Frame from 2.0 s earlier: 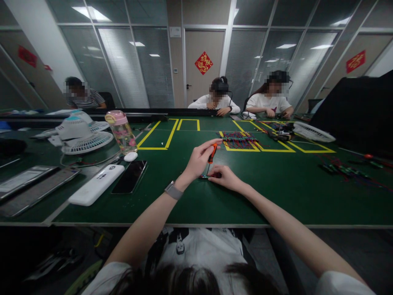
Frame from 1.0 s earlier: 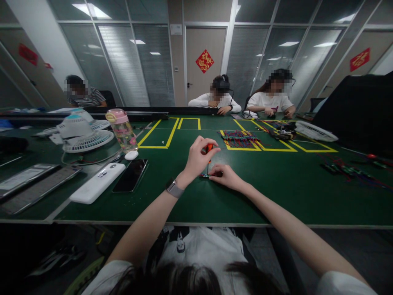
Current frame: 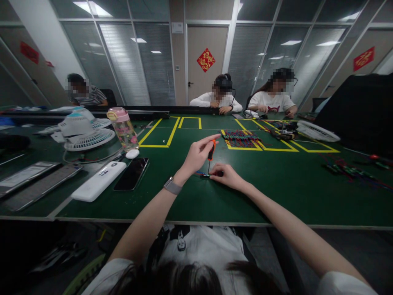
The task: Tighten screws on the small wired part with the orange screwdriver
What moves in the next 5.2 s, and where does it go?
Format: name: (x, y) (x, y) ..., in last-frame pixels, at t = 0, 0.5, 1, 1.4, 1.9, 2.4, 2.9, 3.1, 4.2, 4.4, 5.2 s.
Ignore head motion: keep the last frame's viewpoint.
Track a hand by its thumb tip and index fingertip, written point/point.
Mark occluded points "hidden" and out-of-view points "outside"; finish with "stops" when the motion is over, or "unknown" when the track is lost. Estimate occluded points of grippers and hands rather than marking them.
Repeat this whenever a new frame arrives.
left hand: (215, 142)/(222, 137) (211, 141)/(220, 137) (220, 148)/(218, 145) (214, 143)/(219, 136) (214, 143)/(220, 140) (218, 147)/(219, 141) (219, 148)/(217, 143) (217, 145)/(219, 142) (215, 146)/(214, 143) (215, 143)/(221, 143) (214, 141)/(219, 140)

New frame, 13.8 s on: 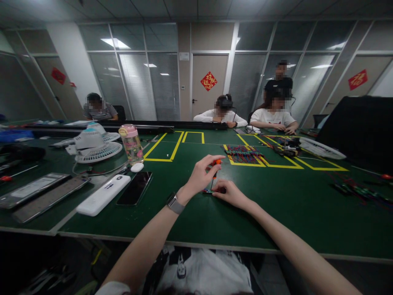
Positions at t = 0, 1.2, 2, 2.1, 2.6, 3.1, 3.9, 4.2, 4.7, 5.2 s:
left hand: (220, 166)/(226, 158) (219, 166)/(223, 157) (221, 168)/(223, 159) (218, 164)/(224, 156) (218, 164)/(224, 154) (217, 162)/(223, 154) (217, 162)/(221, 155) (216, 162)/(218, 156) (219, 163)/(221, 157) (218, 164)/(222, 156)

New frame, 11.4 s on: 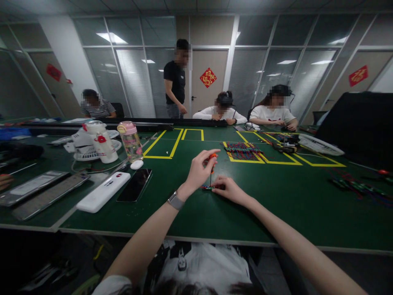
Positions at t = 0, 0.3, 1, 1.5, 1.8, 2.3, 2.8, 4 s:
left hand: (216, 159)/(221, 151) (216, 158)/(221, 150) (216, 158)/(219, 151) (215, 158)/(218, 153) (212, 156)/(218, 149) stops

